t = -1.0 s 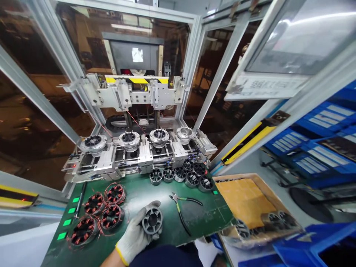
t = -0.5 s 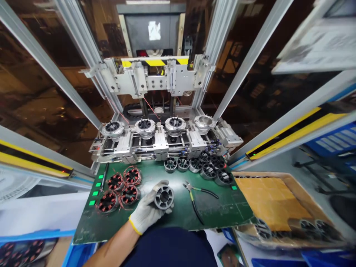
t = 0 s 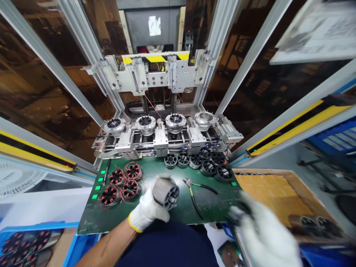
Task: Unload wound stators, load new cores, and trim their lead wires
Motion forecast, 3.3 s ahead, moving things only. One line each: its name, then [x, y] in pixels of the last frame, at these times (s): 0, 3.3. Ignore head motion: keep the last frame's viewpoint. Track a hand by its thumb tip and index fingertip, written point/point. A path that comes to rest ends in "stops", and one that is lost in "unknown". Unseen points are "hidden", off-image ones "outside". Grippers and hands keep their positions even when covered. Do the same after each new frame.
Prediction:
bare steel stator core: [166, 193] [158, 202]
left hand: [169, 224]/[167, 178] [157, 208]/[157, 181]

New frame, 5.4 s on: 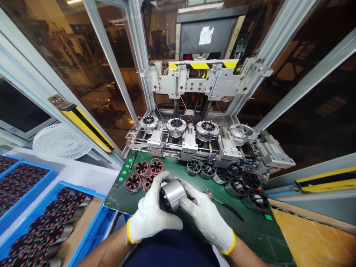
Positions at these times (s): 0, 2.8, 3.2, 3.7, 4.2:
bare steel stator core: [174, 196] [249, 127] [250, 127] [245, 132] [245, 129]
left hand: [173, 221]/[164, 176] [158, 205]/[156, 199] [155, 205]/[152, 199] [156, 206]/[154, 199] [156, 206]/[155, 199]
right hand: [182, 198]/[176, 178] [251, 132]/[247, 128] [247, 130]/[245, 128] [249, 143]/[241, 129] [246, 133]/[236, 122]

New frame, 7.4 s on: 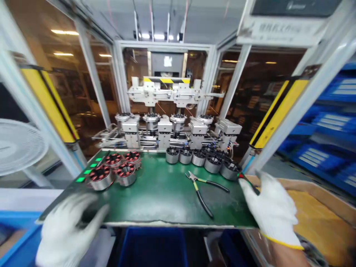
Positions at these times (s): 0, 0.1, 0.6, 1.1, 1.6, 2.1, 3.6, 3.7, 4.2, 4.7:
copper-wound stator: [126, 174] [126, 174] [135, 170] [152, 183] [151, 185] hidden hidden hidden [150, 186] [152, 185]
left hand: [107, 202]/[100, 187] [115, 195]/[106, 175] [132, 194]/[130, 181] [151, 212]/[150, 197] [151, 207]/[149, 193] [160, 197]/[157, 184] [159, 189]/[162, 185] [159, 189]/[163, 186] [139, 207]/[147, 192] [148, 186]/[158, 179]
right hand: [236, 179]/[247, 172] [213, 183]/[218, 169] [201, 186]/[198, 176] [162, 189]/[159, 182] [170, 199]/[161, 195] [173, 182]/[177, 182] [175, 184]/[177, 192] [179, 176]/[181, 182] [167, 191]/[167, 191] [163, 198]/[161, 186]

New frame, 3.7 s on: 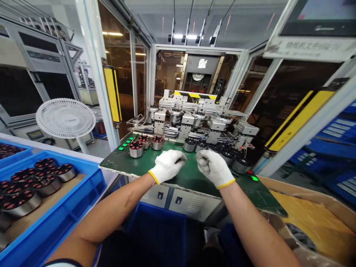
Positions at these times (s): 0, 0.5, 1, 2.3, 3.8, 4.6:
copper-wound stator: hidden [172, 164] [174, 164] [178, 170] [171, 167] [174, 168]
left hand: [184, 161]/[186, 160] [168, 170]/[174, 162] [175, 157]/[182, 155] [177, 163]/[174, 161] [151, 141]/[148, 136] [176, 179]/[183, 161]
right hand: [200, 153]/[202, 158] [190, 162]/[188, 164] [185, 167]/[183, 161] [207, 164]/[203, 164] [188, 171]/[187, 167] [205, 178]/[201, 163]

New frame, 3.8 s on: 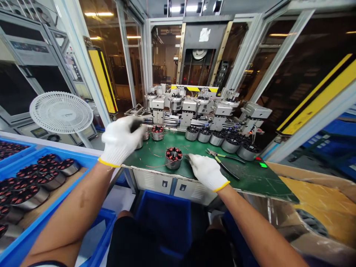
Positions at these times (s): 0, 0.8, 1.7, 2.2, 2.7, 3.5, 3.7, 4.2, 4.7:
copper-wound stator: [174, 158] [176, 159] [179, 159] [179, 160] [182, 159] [180, 158] [180, 158] [178, 161] [179, 158]
left hand: [149, 131]/[146, 126] [178, 169]/[185, 151] [185, 165]/[188, 156] [188, 162]/[187, 155] unknown
right hand: [192, 161]/[190, 157] [210, 168]/[205, 153] [195, 158]/[192, 154] [173, 183]/[168, 188] [195, 166]/[191, 156] [199, 160]/[193, 158] [196, 158]/[192, 157] [191, 174]/[188, 173] [189, 179]/[187, 176]

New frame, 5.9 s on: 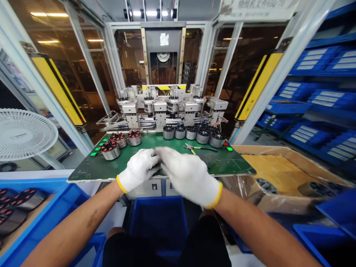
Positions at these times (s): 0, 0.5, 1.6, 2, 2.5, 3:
left hand: [159, 166]/[160, 162] [163, 162]/[164, 162] [161, 166]/[159, 148] stops
right hand: [167, 167]/[160, 158] [170, 165]/[166, 165] unknown

